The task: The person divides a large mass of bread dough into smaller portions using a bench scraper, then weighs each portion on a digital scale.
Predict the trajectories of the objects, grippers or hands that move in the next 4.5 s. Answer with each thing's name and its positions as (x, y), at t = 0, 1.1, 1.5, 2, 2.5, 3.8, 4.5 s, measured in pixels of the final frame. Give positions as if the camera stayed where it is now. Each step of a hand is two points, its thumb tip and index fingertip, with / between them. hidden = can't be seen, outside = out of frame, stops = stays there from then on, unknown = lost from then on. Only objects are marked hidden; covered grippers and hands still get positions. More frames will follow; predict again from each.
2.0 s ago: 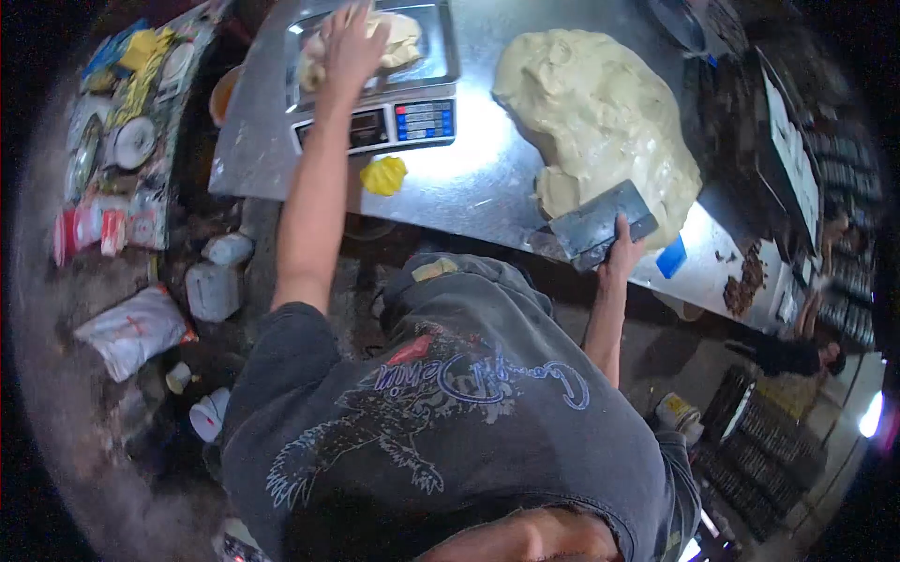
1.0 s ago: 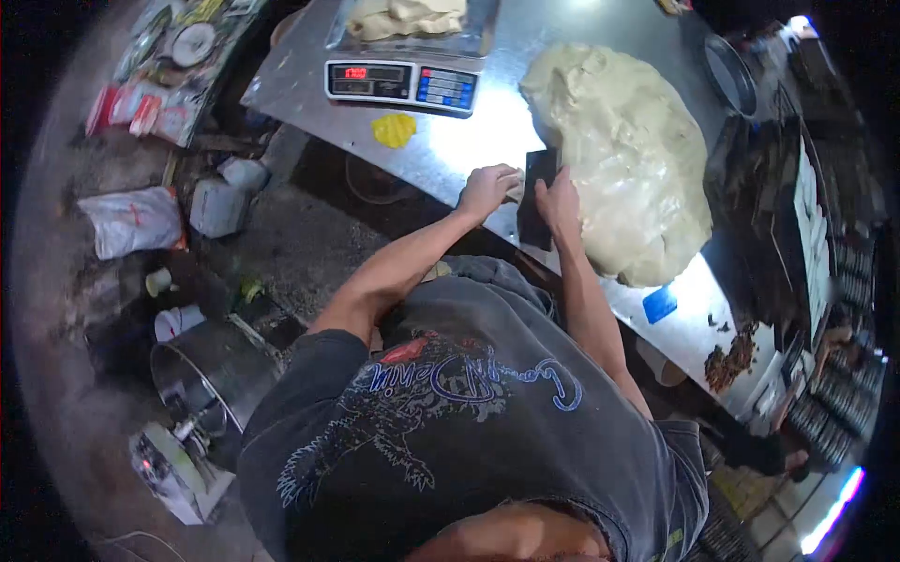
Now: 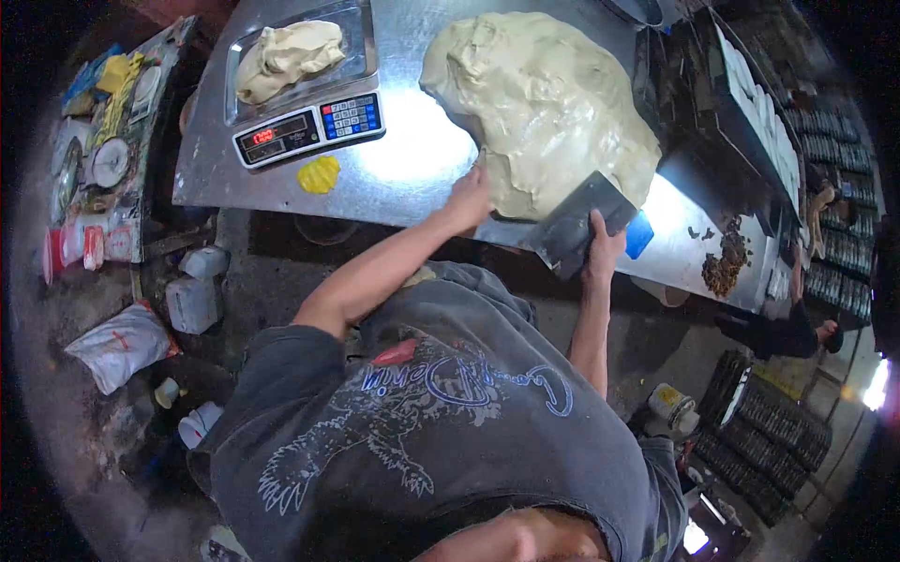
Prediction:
dark metal bench scraper: (579, 225) (483, 176) (493, 186) (555, 216) (576, 215) (300, 41) (504, 156)
pale dough portion: (288, 58) (288, 58) (288, 58) (288, 58) (288, 58) (262, 66) (285, 59)
small dough piece: hidden (448, 190) (285, 32) hidden hidden hidden hidden
small dough piece: hidden hidden hidden hidden hidden (237, 80) outside
left hand: (489, 189)/(490, 171) (446, 184)/(446, 174) (308, 49)/(300, 27) (455, 194)/(457, 188) (534, 199)/(534, 183) (230, 74)/(230, 72) (378, 27)/outside
right hand: (596, 210)/(605, 205) (468, 167)/(488, 150) (487, 167)/(498, 157) (569, 203)/(578, 193) (605, 207)/(610, 199) (261, 30)/(280, 16) (492, 124)/(500, 117)

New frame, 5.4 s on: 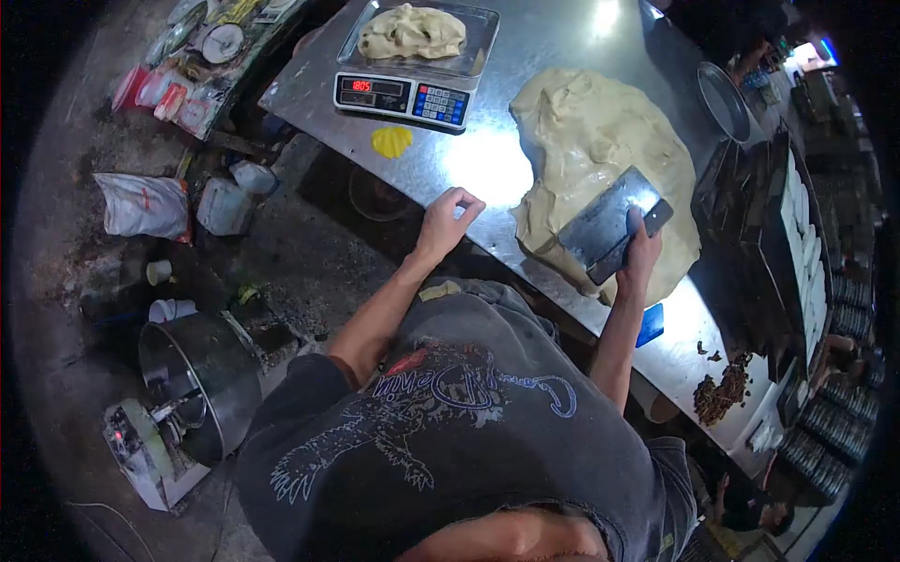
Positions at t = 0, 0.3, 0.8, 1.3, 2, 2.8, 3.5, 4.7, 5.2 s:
dark metal bench scraper: (613, 225) (609, 212) stops
pale dough portion: (412, 34) (412, 34) (411, 34) (417, 32) (496, 115) (595, 252) (518, 233) (551, 294) (558, 294)
left hand: (481, 205)/(474, 205) (460, 172)/(462, 176) (390, 65)/(385, 60) (401, 71)/(400, 69) (492, 80)/(514, 94) (563, 245)/(558, 214) (541, 171)/(587, 201) (603, 298)/(603, 242) (596, 304)/(597, 275)
right hand: (636, 211)/(641, 205) (650, 200)/(658, 202) (404, 55)/(399, 40) (390, 31)/(400, 15) (553, 64)/(519, 64) (670, 270)/(639, 251) (616, 273)/(573, 243) (624, 255)/(593, 260) (630, 269)/(646, 218)

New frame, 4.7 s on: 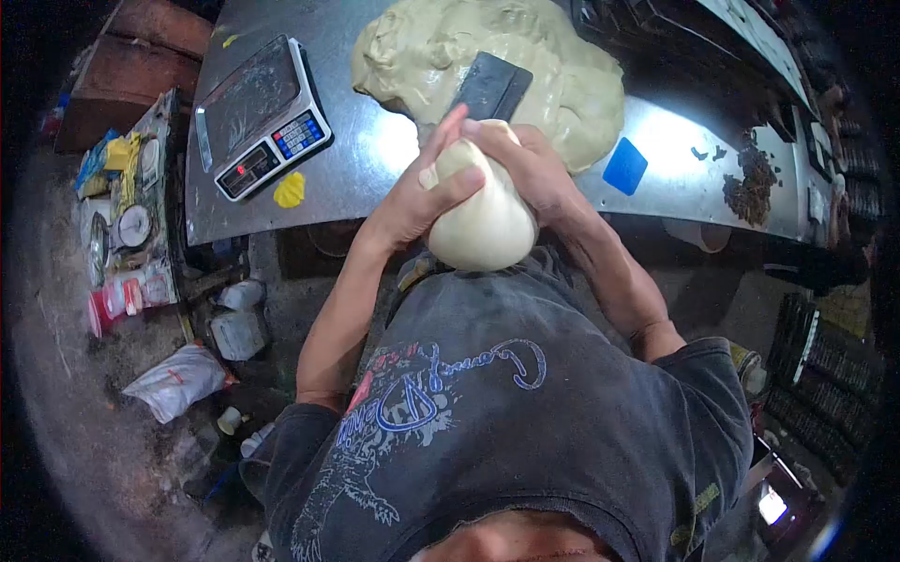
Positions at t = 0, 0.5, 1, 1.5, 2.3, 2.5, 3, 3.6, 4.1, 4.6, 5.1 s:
dark metal bench scraper: (491, 91) (491, 91) (491, 91) (491, 91) (482, 104) (486, 110) (417, 102) (415, 138) (500, 93) (527, 157) (483, 167)
pale dough portion: (481, 208) (487, 209) (520, 26) outside hidden hidden hidden hidden hidden hidden hidden
pale dough portion: hidden hidden hidden hidden hidden hidden (484, 157) (492, 183) (488, 182) (478, 183) (419, 201)
left hand: (477, 186)/(468, 127) (468, 199)/(462, 168) (147, 59)/(178, 18) (180, 191)/(193, 182) (385, 133)/(394, 131) (413, 139)/(420, 135) (481, 140)/(457, 121) (497, 220)/(468, 192) (472, 164)/(445, 147) (488, 184)/(480, 157) (395, 198)/(372, 182)
right hand: (471, 125)/(458, 155) (465, 137)/(461, 72) (416, 10)/outside outside (483, 112)/(514, 101) (495, 105)/(509, 91) (438, 106)/(427, 89) (412, 143)/(413, 125) (488, 91)/(498, 82) (525, 155)/(538, 140) (474, 162)/(485, 137)

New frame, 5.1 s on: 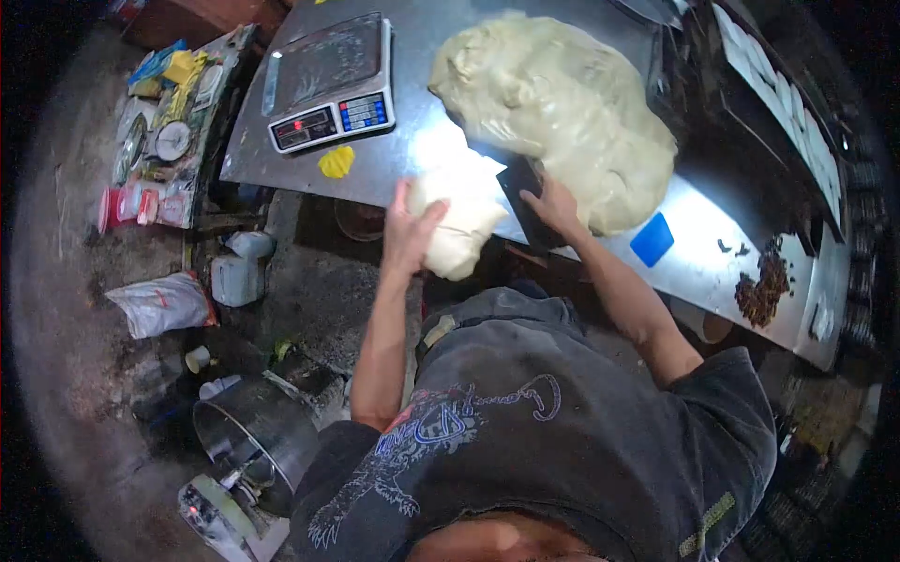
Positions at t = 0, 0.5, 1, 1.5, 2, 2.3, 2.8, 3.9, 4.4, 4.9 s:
dark metal bench scraper: (529, 201) (511, 184) (517, 183) (621, 225) (613, 237) (508, 185) (479, 181) (479, 177) (444, 159) (543, 191)
pale dough portion: (457, 214) (315, 64) stops
small dough piece: hidden hidden hidden hidden hidden (496, 206) (285, 48) hidden hidden hidden
small dough piece: hidden hidden hidden hidden hidden hidden hidden (465, 178) (353, 73) (312, 46)
left hand: (447, 203)/(429, 181) (296, 41)/(286, 29) (446, 165)/(455, 162) (558, 213)/(561, 200) (540, 217)/(555, 208) (495, 209)/(497, 200) (286, 49)/(284, 48) (460, 181)/(457, 168) (347, 79)/(348, 71) (450, 146)/(457, 135)
right hand: (522, 194)/(539, 174) (516, 179)/(534, 171) (515, 177)/(536, 169) (625, 215)/(623, 215) (611, 230)/(621, 230) (512, 190)/(529, 182) (491, 171)/(509, 168) (487, 180)/(503, 167) (450, 151)/(472, 137) (561, 188)/(576, 186)

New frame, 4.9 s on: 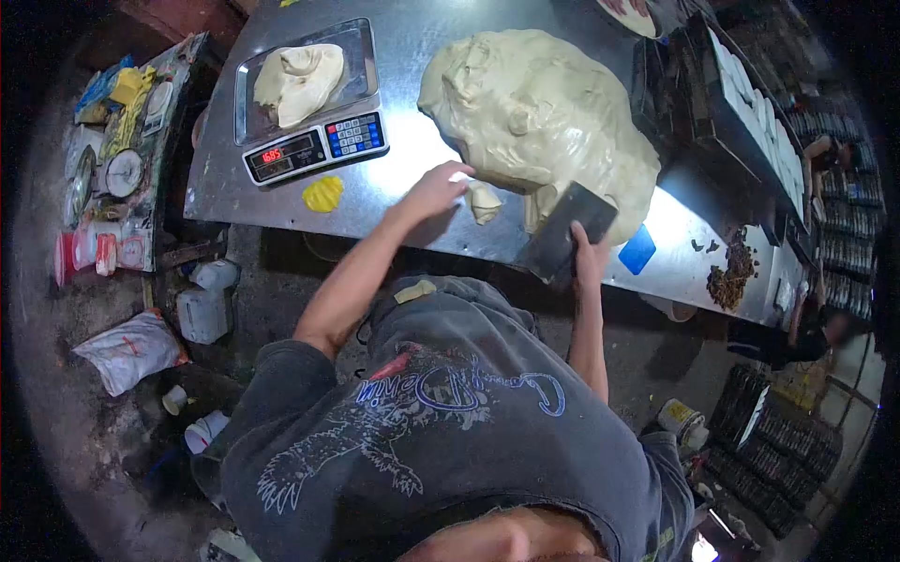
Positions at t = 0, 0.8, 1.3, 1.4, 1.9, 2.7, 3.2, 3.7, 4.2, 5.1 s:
dark metal bench scraper: (568, 233) (604, 255) (539, 230) (513, 225) (492, 188) (585, 249) (596, 248) (541, 231) (548, 200) (548, 200)
small dough scrap: (484, 202) (521, 216) (503, 220) (491, 222) (496, 223) (504, 225) (527, 205) (505, 209) (495, 210) hidden
left hand: (461, 179)/(466, 166) (523, 210)/(507, 205) (495, 217)/(486, 207) (489, 219)/(482, 211) (325, 74)/(309, 62) (498, 221)/(503, 209) (527, 209)/(512, 195) (502, 210)/(498, 206) (398, 155)/(399, 143) (278, 125)/(278, 119)
right hand: (576, 222)/(585, 217) (616, 250)/(623, 238) (540, 227)/(552, 208) (515, 224)/(528, 202) (485, 178)/(498, 163) (596, 243)/(603, 235) (606, 245)/(612, 233) (540, 224)/(554, 208) (549, 146)/(565, 132) (278, 74)/(284, 64)

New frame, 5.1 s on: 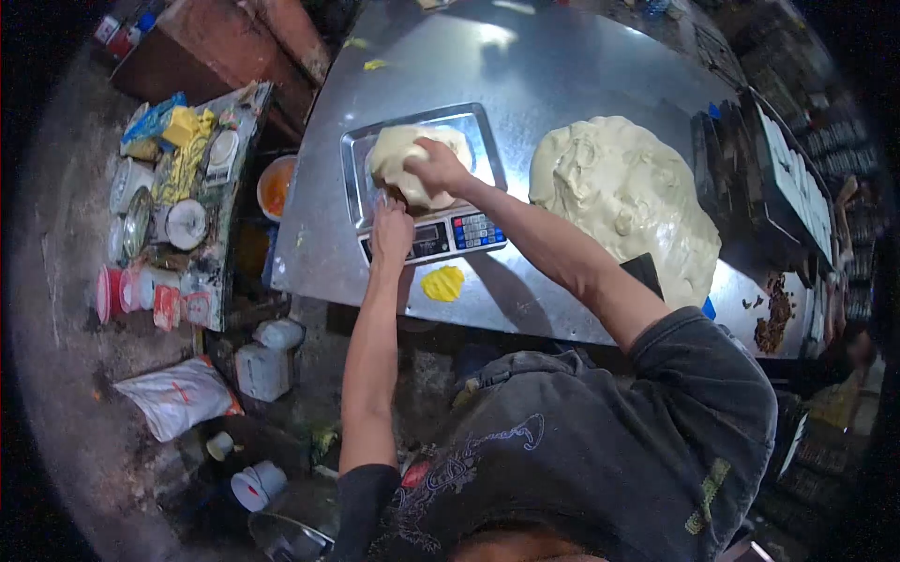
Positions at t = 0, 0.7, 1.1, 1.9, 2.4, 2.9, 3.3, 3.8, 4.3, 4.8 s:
pale dough portion: (418, 166) (607, 249) (654, 295) (655, 350) (656, 335) (660, 357) (676, 376) (697, 391) (697, 367) (676, 341)
left hand: (406, 213)/(403, 206) (572, 236)/(569, 214) (667, 284)/(664, 271) (654, 316)/(657, 290) (685, 298)/(695, 309) (674, 319)/(671, 321) (712, 378)/(704, 362) (731, 365)/(725, 327) (743, 348)/(729, 346) (706, 248)/(690, 242)
right hand: (413, 162)/(413, 149) (695, 245)/(675, 221) (727, 332)/(715, 296) (721, 344)/(689, 331) (706, 318)/(682, 300) (720, 340)/(694, 337) (719, 342)/(711, 313) (737, 390)/(716, 378) (747, 364)/(746, 302) (711, 305)/(685, 299)

